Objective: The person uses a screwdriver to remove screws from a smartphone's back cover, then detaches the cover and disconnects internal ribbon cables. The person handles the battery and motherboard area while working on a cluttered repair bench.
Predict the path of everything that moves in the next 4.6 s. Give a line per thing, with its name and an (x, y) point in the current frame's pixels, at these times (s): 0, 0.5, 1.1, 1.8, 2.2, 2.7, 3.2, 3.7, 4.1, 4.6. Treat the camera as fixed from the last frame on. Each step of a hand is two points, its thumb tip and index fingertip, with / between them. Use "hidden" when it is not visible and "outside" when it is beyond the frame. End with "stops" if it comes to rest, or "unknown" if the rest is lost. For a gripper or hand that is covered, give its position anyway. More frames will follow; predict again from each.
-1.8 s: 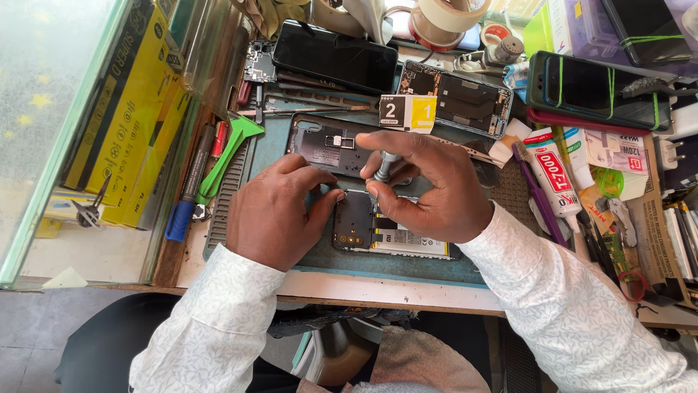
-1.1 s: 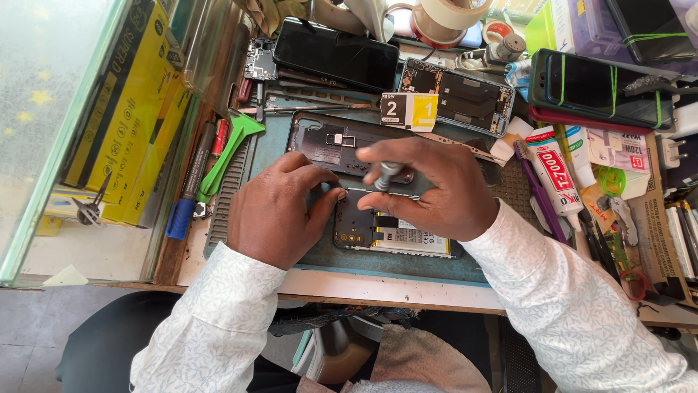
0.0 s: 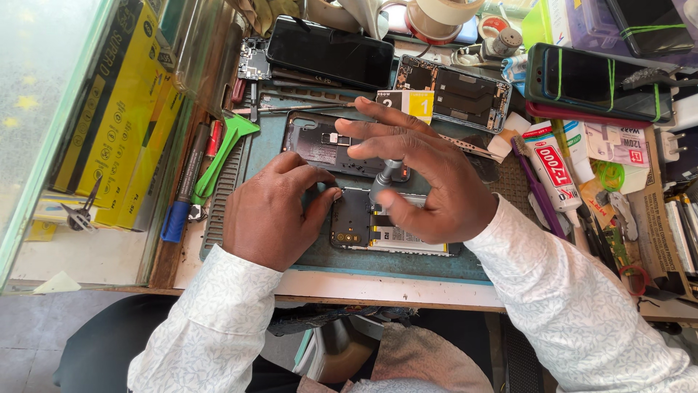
grey precision screwdriver: (383, 182) (380, 186) (385, 181) (384, 187) (382, 184) (390, 173) (395, 150) (418, 128) (381, 205) (381, 193)
left hand: (333, 195)/(327, 185) (333, 193)/(327, 185) (334, 194)/(327, 184) (336, 194)/(328, 182) (332, 192)/(325, 185) (332, 193)/(325, 184) (357, 189)/(355, 180) (335, 159)/(336, 149) (335, 207)/(317, 192) (334, 209)/(318, 194)
right hand: (393, 189)/(361, 157) (394, 193)/(355, 160) (381, 194)/(360, 155) (404, 188)/(352, 163) (369, 214)/(353, 154) (390, 186)/(368, 123) (392, 163)/(394, 96) (405, 141)/(430, 74) (366, 231)/(355, 182) (366, 217)/(358, 161)

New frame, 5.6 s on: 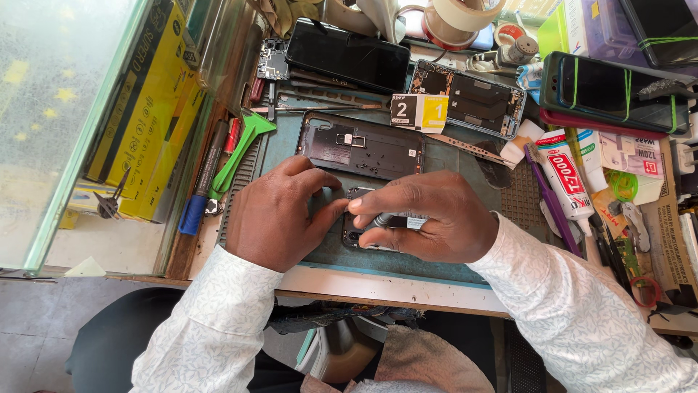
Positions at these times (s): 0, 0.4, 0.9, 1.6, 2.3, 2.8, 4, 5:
grey precision screwdriver: (381, 221) (376, 225) (376, 221) (377, 219) (377, 219) (378, 218) (379, 213) (434, 129)
left hand: (341, 207)/(332, 192) (334, 205)/(329, 187) (337, 206)/(326, 188) (338, 205)/(331, 184) (340, 205)/(333, 182) (338, 205)/(332, 183) (343, 206)/(333, 189) (353, 176)/(349, 171)
right hand: (369, 246)/(361, 209) (373, 257)/(350, 212) (395, 223)/(351, 201) (377, 230)/(348, 195) (397, 209)/(339, 195) (404, 213)/(347, 195) (366, 241)/(342, 174) (421, 145)/(459, 76)

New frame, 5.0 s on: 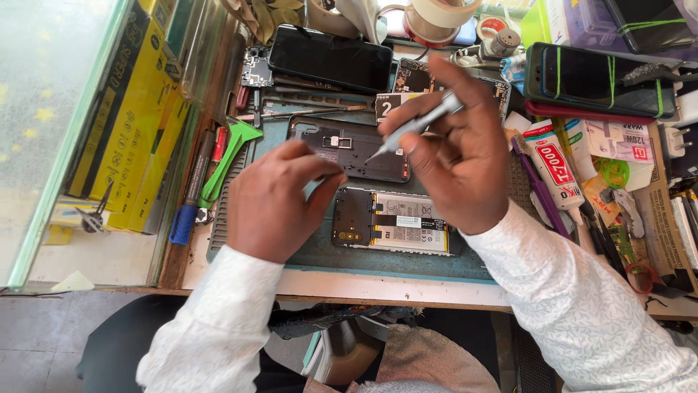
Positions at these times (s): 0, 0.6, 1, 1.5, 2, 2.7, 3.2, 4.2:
grey precision screwdriver: (414, 127) (387, 163) (354, 205) (343, 218) (339, 224) (343, 219) (343, 217) (341, 209)
left hand: (340, 178)/(336, 173) (333, 198)/(318, 184) (327, 199)/(315, 187) (319, 200)/(314, 189) (314, 201)/(314, 186) (315, 202)/(307, 191) (317, 203)/(310, 191) (328, 200)/(315, 183)
right hand: (403, 144)/(434, 74) (373, 184)/(380, 119) (345, 228)/(334, 177) (338, 246)/(326, 199) (357, 222)/(309, 204) (376, 214)/(315, 198) (372, 207)/(314, 195) (350, 213)/(320, 184)

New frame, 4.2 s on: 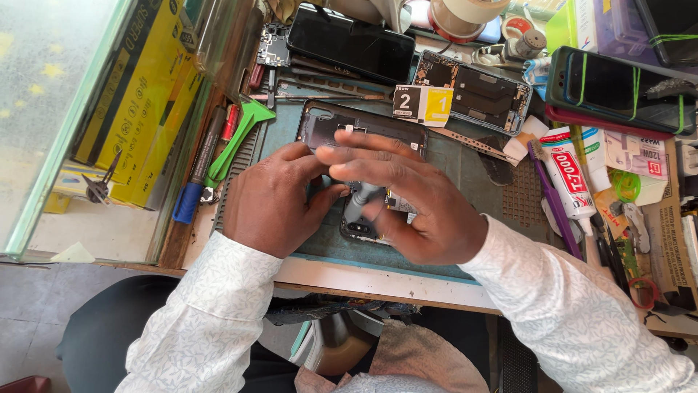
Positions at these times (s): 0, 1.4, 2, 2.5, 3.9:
grey precision screwdriver: (361, 200) (368, 195) (390, 162) (368, 197) (440, 121)
left hand: (342, 191)/(331, 172) (328, 194)/(331, 178) (336, 192)/(351, 183) (334, 186)/(338, 178) (352, 159)/(352, 154)
right hand: (369, 205)/(343, 172) (374, 212)/(351, 147) (387, 181)/(389, 106) (368, 214)/(347, 156) (423, 136)/(466, 59)

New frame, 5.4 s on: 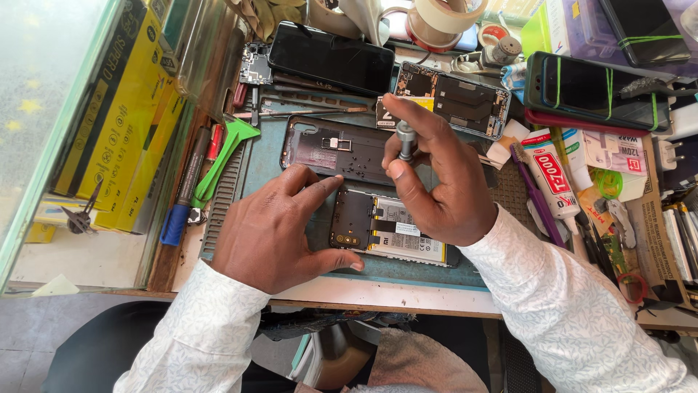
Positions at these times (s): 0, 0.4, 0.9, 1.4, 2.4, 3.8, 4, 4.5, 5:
grey precision screwdriver: (406, 145) (399, 159) (409, 150) (406, 150) (373, 210) stops
left hand: (359, 275)/(337, 174) (356, 270)/(337, 190) stops
right hand: (397, 165)/(398, 104) (400, 171)/(371, 120) (407, 159)/(388, 109) (403, 156)/(382, 112) (362, 236)/(362, 198) (384, 217)/(356, 189) (394, 200)/(348, 184) (403, 199)/(349, 181) (403, 200)/(346, 181)

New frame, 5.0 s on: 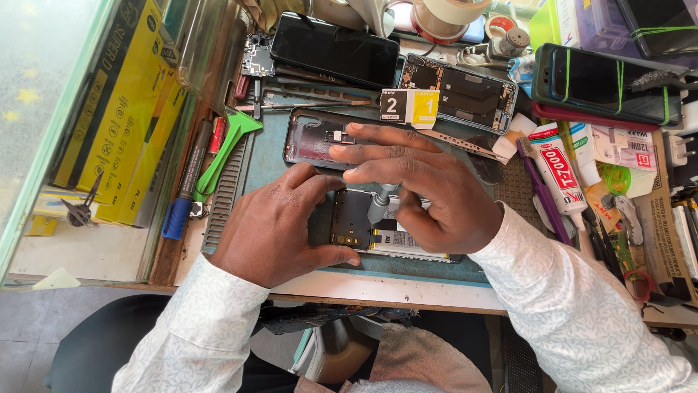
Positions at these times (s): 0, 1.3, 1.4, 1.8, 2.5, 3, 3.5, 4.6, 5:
grey precision screwdriver: (380, 203) (391, 176) (391, 175) (396, 165) (503, 88) (501, 92) (484, 98) (415, 168) (408, 189)
left hand: (353, 268)/(336, 186) (353, 221)/(351, 205) (351, 216)/(351, 199) (352, 209)/(345, 200) (375, 159)/(367, 158) (370, 158)/(367, 155) (365, 157)/(368, 154) (349, 265)/(341, 191) (340, 268)/(342, 187)
right hand: (408, 195)/(350, 175) (391, 191)/(380, 119) (389, 189)/(382, 118) (388, 184)/(387, 112) (481, 96)/(543, 15) (476, 100)/(537, 19) (461, 104)/(512, 19) (406, 181)/(381, 150) (391, 207)/(386, 190)

